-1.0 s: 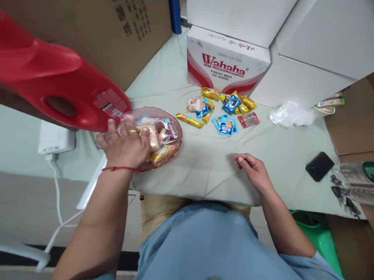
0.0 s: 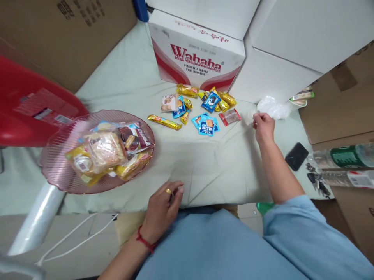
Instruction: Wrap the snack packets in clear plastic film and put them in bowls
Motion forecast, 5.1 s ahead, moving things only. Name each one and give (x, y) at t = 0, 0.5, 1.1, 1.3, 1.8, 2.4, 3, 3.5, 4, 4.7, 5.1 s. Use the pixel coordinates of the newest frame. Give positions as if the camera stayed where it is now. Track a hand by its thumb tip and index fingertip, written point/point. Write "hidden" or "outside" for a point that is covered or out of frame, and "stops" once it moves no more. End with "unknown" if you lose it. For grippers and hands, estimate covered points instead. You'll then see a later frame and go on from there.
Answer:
clear plastic film sheet: (251, 118) (200, 159) (198, 158) (207, 152) (205, 157) (205, 159) (200, 164) (202, 162) (202, 161) (204, 160) (198, 167)
left hand: (182, 188)/(185, 186) (203, 161)/(197, 161) (188, 165)/(192, 165) (198, 171)/(198, 164) (195, 164)/(194, 169) (198, 164)/(198, 169) (196, 163)/(194, 166) (188, 162)/(188, 167) (184, 159)/(182, 162) (189, 164)/(191, 170) (200, 166)/(196, 169)
right hand: (253, 112)/(255, 117) (211, 166)/(212, 166) (208, 152)/(204, 161) (200, 156)/(204, 156) (204, 162)/(207, 163) (203, 163)/(204, 164) (206, 165)/(208, 165) (228, 150)/(218, 155) (219, 159)/(220, 158) (219, 169)/(216, 168) (207, 183)/(196, 183)

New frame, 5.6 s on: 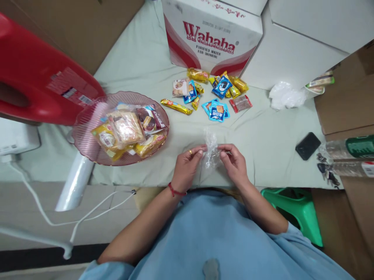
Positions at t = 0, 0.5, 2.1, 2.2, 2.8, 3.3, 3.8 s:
left hand: (206, 150)/(208, 149) (189, 145)/(190, 148) (192, 144)/(196, 144) (191, 144)/(194, 145) (199, 149)/(202, 150) (200, 150)/(204, 149) (202, 146)/(204, 145)
right hand: (219, 153)/(216, 149) (218, 145)/(218, 148) (222, 144)/(225, 148) (223, 146)/(225, 149) (214, 146)/(212, 145) (229, 143)/(227, 144) (227, 150)/(223, 150)

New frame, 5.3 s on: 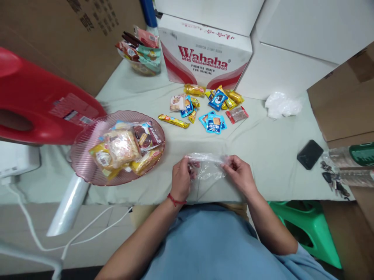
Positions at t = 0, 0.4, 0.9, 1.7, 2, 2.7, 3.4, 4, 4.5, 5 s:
clear plastic film sheet: (207, 166) (215, 169) (214, 166) (210, 170) (210, 170) (207, 169) (204, 171) (214, 159) (222, 163) (225, 162)
left hand: (187, 155)/(197, 165) (202, 177)/(202, 163) (195, 159)/(196, 161) (185, 152)/(181, 153) (202, 167)/(197, 157) (190, 164)/(193, 158) (173, 150)/(188, 155) (196, 156)/(180, 137) (199, 180)/(204, 164) (213, 162)/(216, 149)
right hand: (222, 165)/(223, 163) (231, 159)/(227, 157) (230, 159)/(227, 157) (245, 156)/(241, 155) (225, 162)/(223, 151) (222, 158)/(223, 162) (221, 180)/(222, 163) (239, 143)/(245, 143) (246, 140)/(251, 147) (247, 135)/(251, 143)

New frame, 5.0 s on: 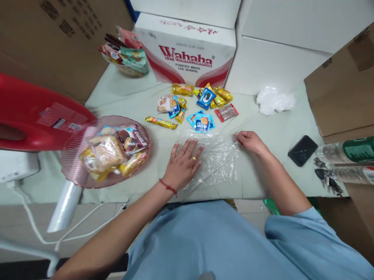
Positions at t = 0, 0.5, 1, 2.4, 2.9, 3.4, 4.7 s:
clear plastic film sheet: (213, 162) (207, 164) (204, 163) stops
dark blue cookie packet: (206, 98) (206, 98) (203, 102) (192, 156) stops
left hand: (199, 162)/(202, 149) (194, 164)/(191, 147) (192, 164)/(191, 148) (192, 163)/(191, 147) (185, 163)/(189, 151) (182, 166)/(185, 151) (180, 167)/(183, 152)
right hand: (235, 133)/(240, 142) (233, 142)/(231, 133) (205, 101)/(197, 97) (205, 169)/(197, 161) unknown

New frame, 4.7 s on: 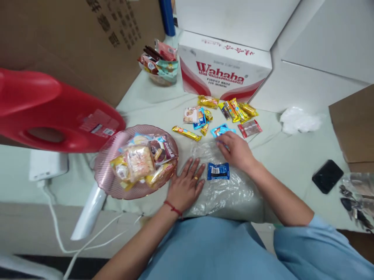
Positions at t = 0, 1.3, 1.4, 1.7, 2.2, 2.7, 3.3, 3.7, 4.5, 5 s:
light blue cracker packet: (200, 119) (200, 119) (200, 119) (200, 119) (200, 119) (194, 116) (193, 116) (217, 164) (212, 172) (215, 174)
yellow snack bar packet: hidden (222, 107) (222, 107) (221, 105) (204, 99) (206, 106) stops
right hand: (215, 145)/(212, 141) (227, 136)/(213, 126) (228, 137)/(215, 129) (221, 117)/(218, 114) (200, 108)/(200, 107) (201, 113)/(202, 111) (197, 119)/(199, 113) (227, 169)/(217, 158) (216, 187)/(210, 165) (217, 183)/(212, 164)

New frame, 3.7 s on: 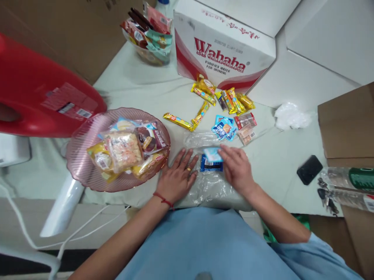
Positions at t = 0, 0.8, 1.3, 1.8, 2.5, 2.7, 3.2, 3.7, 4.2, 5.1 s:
clear plastic film sheet: (212, 167) (212, 167) (212, 167) (212, 167) (212, 167) (212, 167) (216, 168) (213, 160) (208, 157) (211, 158)
dark blue cookie packet: (210, 166) (210, 166) (210, 166) (210, 166) (210, 166) (210, 166) (210, 166) (210, 166) (210, 166) (223, 160)
light blue cracker packet: (213, 155) (207, 164) (209, 166) (216, 165) (214, 162) (216, 162) (221, 169) (221, 169) (221, 169) (223, 165)
left hand: (195, 171)/(200, 156) (196, 172)/(200, 156) (196, 172)/(201, 155) (196, 171)/(200, 155) (196, 171)/(199, 155) (194, 174)/(196, 155) (182, 202)/(191, 199) (188, 164)/(186, 167) (211, 201)/(225, 194) (219, 171)/(225, 164)
right hand: (222, 161)/(212, 149) (209, 178)/(204, 156) (211, 174)/(206, 156) (220, 172)/(210, 155) (211, 175)/(210, 149) (212, 178)/(213, 149) (244, 195)/(240, 191) (241, 163)/(239, 164) (236, 156)/(234, 157) (215, 140)/(214, 141)

